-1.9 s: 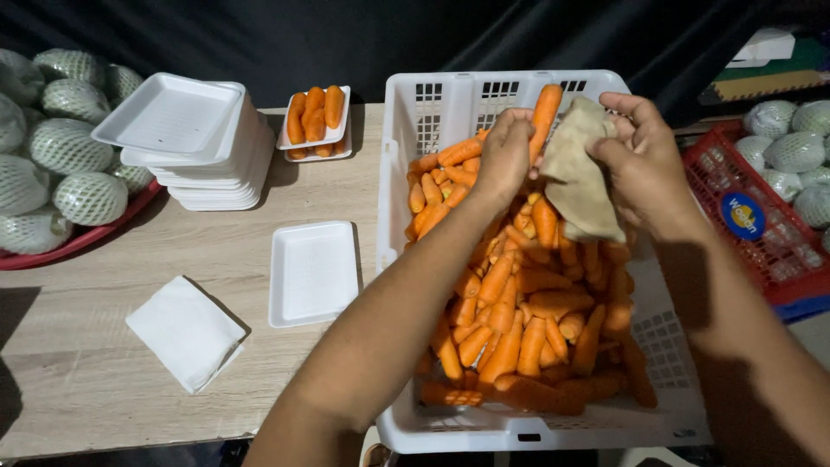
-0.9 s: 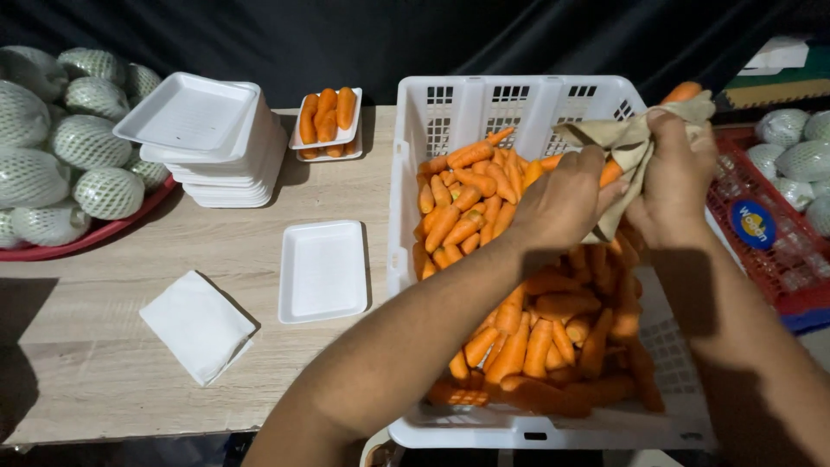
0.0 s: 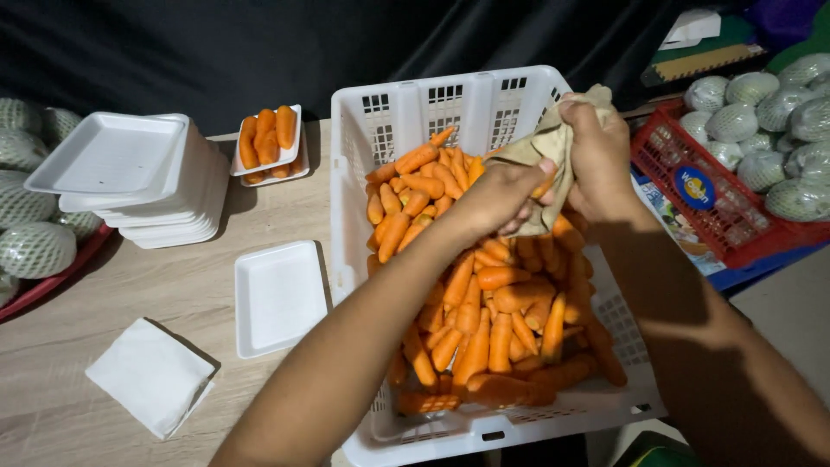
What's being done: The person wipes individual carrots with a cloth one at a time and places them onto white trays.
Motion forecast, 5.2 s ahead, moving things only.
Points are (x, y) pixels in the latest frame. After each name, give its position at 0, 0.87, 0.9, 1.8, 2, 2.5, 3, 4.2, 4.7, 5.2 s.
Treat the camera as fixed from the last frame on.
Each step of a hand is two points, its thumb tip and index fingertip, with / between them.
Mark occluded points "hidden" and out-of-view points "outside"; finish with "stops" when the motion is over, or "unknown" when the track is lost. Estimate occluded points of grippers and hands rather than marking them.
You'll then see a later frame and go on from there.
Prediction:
beige cloth: (550, 153) (574, 129) (575, 129) (564, 162) (547, 167) (548, 170) (578, 183) (516, 198) (536, 197) (508, 190)
long slender carrot: (558, 156) (568, 155) (568, 155) (551, 150) (534, 157) (539, 159) (546, 159) (487, 141) (488, 121) (514, 132)
left hand: (553, 163)/(547, 197) (563, 151)/(569, 190) (564, 149)/(572, 189) (547, 151)/(553, 184) (523, 167)/(523, 184) (542, 163)/(526, 186) (540, 173)/(534, 166) (481, 130)/(472, 135) (492, 119)/(497, 110) (501, 144)/(511, 148)
right hand: (564, 104)/(563, 102) (578, 92)/(571, 98) (578, 93)/(571, 99) (594, 93)/(580, 111) (569, 103)/(559, 105) (549, 115)/(555, 108) (576, 118)/(572, 121) (490, 151)/(490, 134) (526, 117)/(520, 119) (503, 137)/(528, 91)

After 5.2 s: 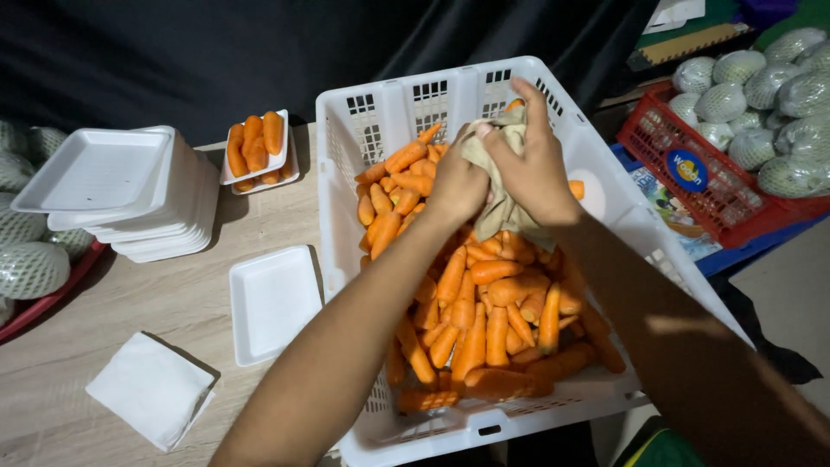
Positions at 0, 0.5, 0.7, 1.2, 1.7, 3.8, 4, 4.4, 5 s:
beige cloth: (497, 182) (524, 181) (536, 187) (548, 190) (557, 145) (569, 195) (565, 200) (561, 197) (549, 192)
long slender carrot: (499, 123) hidden hidden hidden (595, 205) (292, 295) (295, 293) stops
left hand: (487, 136)/(498, 139) (508, 151)/(508, 156) (527, 165)/(523, 172) (552, 230)/(534, 202) (595, 212)/(572, 195) (283, 263)/(264, 255) (311, 209)/(298, 195) (478, 199)/(479, 192) (488, 164)/(464, 157)
right hand: (488, 128)/(510, 81) (514, 124)/(512, 118) (532, 126)/(529, 123) (520, 150)/(518, 148) (535, 136)/(541, 134) (541, 144)/(555, 151) (536, 150)/(547, 152) (538, 136)/(547, 145) (527, 128)/(533, 137)

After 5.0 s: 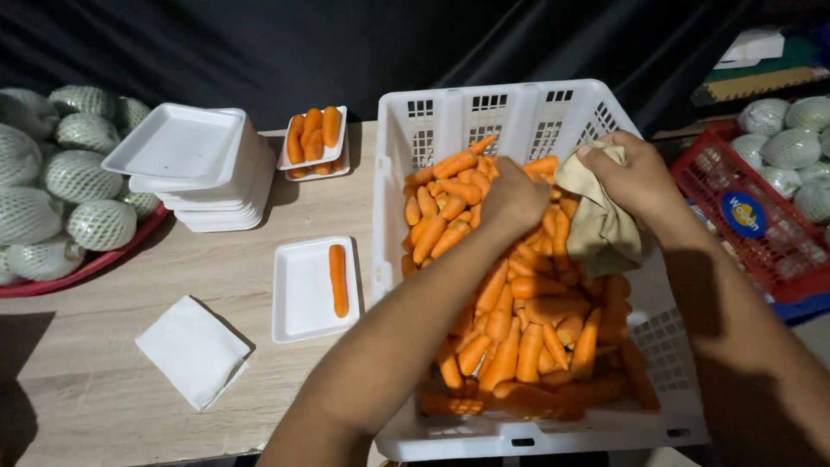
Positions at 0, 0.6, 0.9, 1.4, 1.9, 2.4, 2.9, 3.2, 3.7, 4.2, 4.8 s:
beige cloth: (598, 214) (560, 198) (571, 199) (600, 205) (584, 202) (589, 209) (572, 207) (581, 212) (576, 217) (588, 223) (564, 220)
thick tapered carrot: hidden hidden (544, 163) (578, 175) (562, 167) (575, 168) (549, 162) (564, 169) (568, 168) (582, 177) (553, 155)
left hand: (540, 178)/(515, 169) (552, 170)/(550, 148) (560, 177)/(556, 152) (583, 184)/(572, 147) (577, 178)/(564, 144) (583, 188)/(583, 144) (559, 176)/(550, 143) (571, 185)/(569, 149) (568, 177)/(574, 137) (584, 193)/(588, 145) (560, 155)/(554, 125)
right hand: (584, 148)/(589, 158) (549, 155)/(563, 139) (581, 149)/(571, 142) (597, 135)/(580, 151) (574, 119)/(581, 133) (604, 138)/(593, 135) (572, 143)/(571, 142) (590, 142)/(580, 144) (599, 136)/(590, 144) (584, 143)/(574, 152) (580, 135)/(564, 150)

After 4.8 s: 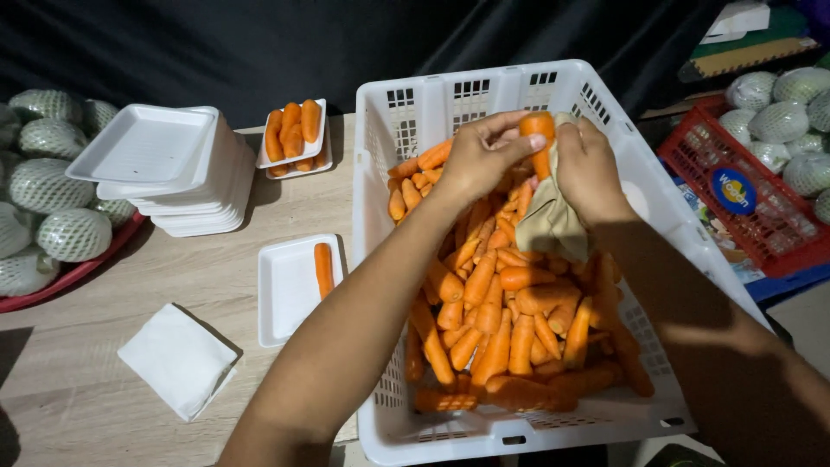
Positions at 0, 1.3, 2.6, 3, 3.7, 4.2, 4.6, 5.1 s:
beige cloth: (551, 208) (576, 203) (545, 199) (539, 198) (565, 197) (568, 201) (600, 220) (560, 203)
thick tapered carrot: (538, 140) (563, 141) (529, 170) (524, 185) (543, 149) (547, 164) (567, 168) (575, 127)
left hand: (545, 141)/(538, 109) (555, 148)/(572, 105) (538, 128)/(540, 126) (535, 152)/(551, 148) (543, 154)/(545, 136) (549, 177)/(556, 131) (557, 182)/(583, 142) (560, 146)/(569, 104)
right hand: (564, 119)/(549, 135) (596, 119)/(576, 128) (552, 127)/(553, 117) (540, 139)/(543, 124) (575, 120)/(565, 117) (572, 114)/(561, 125) (584, 123)/(577, 134) (562, 111)/(545, 126)

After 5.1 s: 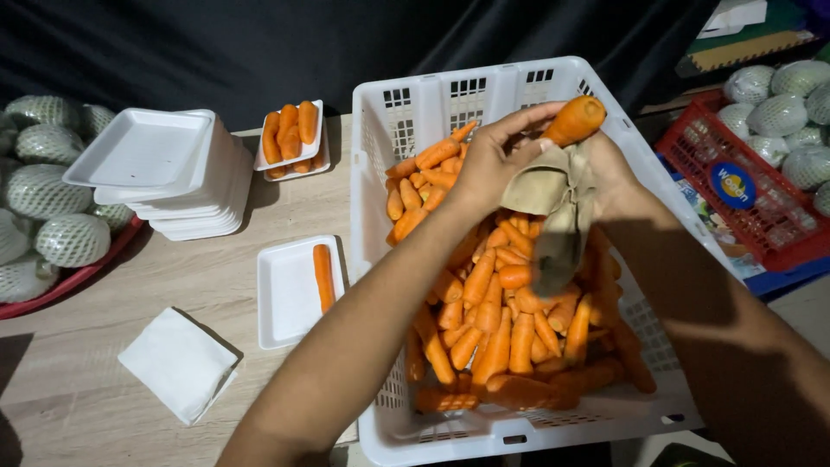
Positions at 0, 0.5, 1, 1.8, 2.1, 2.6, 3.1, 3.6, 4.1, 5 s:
beige cloth: (558, 201) (577, 201) (558, 194) (555, 202) (564, 201) (564, 198) (569, 201) (567, 205) (555, 212) (574, 204)
thick tapered carrot: (571, 125) (560, 142) (507, 121) (450, 115) (458, 117) (364, 97) (280, 264) (296, 273) (298, 271) (303, 269)
left hand: (556, 144)/(565, 102) (579, 169)/(577, 116) (503, 100)/(510, 122) (451, 97)/(455, 117) (480, 103)/(464, 119) (384, 83)/(367, 70) (284, 248)/(278, 244) (306, 254)/(295, 257) (307, 207)/(290, 202) (497, 185)/(512, 162)
right hand: (558, 109)/(541, 124) (588, 108)/(582, 117) (551, 122)/(544, 115) (541, 163)/(544, 141) (554, 159)/(555, 144) (546, 159)/(557, 144) (541, 162)/(552, 149) (541, 168)/(549, 155) (526, 172)/(530, 163) (557, 154)/(564, 151)

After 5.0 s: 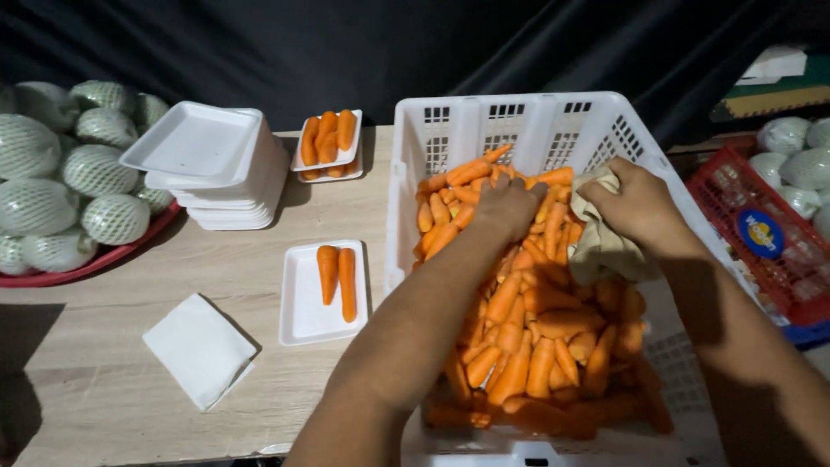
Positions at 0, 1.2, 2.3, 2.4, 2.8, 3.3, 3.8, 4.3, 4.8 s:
beige cloth: (600, 236) (588, 220) (595, 212) (603, 214) (580, 205) (583, 217) (597, 216) (570, 213) (584, 217)
short stubby carrot: hidden (568, 166) (584, 164) (584, 166) (556, 171) (560, 181) (584, 182) (551, 160) (578, 172)
left hand: (522, 209)/(540, 189) (577, 182)/(574, 152) (590, 184)/(583, 149) (594, 184)/(585, 148) (571, 183)/(552, 165) (576, 194)/(560, 182) (596, 200)/(587, 171) (570, 177)/(568, 148) (583, 194)/(583, 156)
right hand: (588, 185)/(594, 183) (596, 152)/(584, 152) (625, 158)/(624, 149) (633, 157)/(641, 146) (579, 159)/(571, 132) (574, 158)/(570, 149) (614, 148)/(614, 147) (560, 165)/(570, 126) (608, 147)/(597, 142)

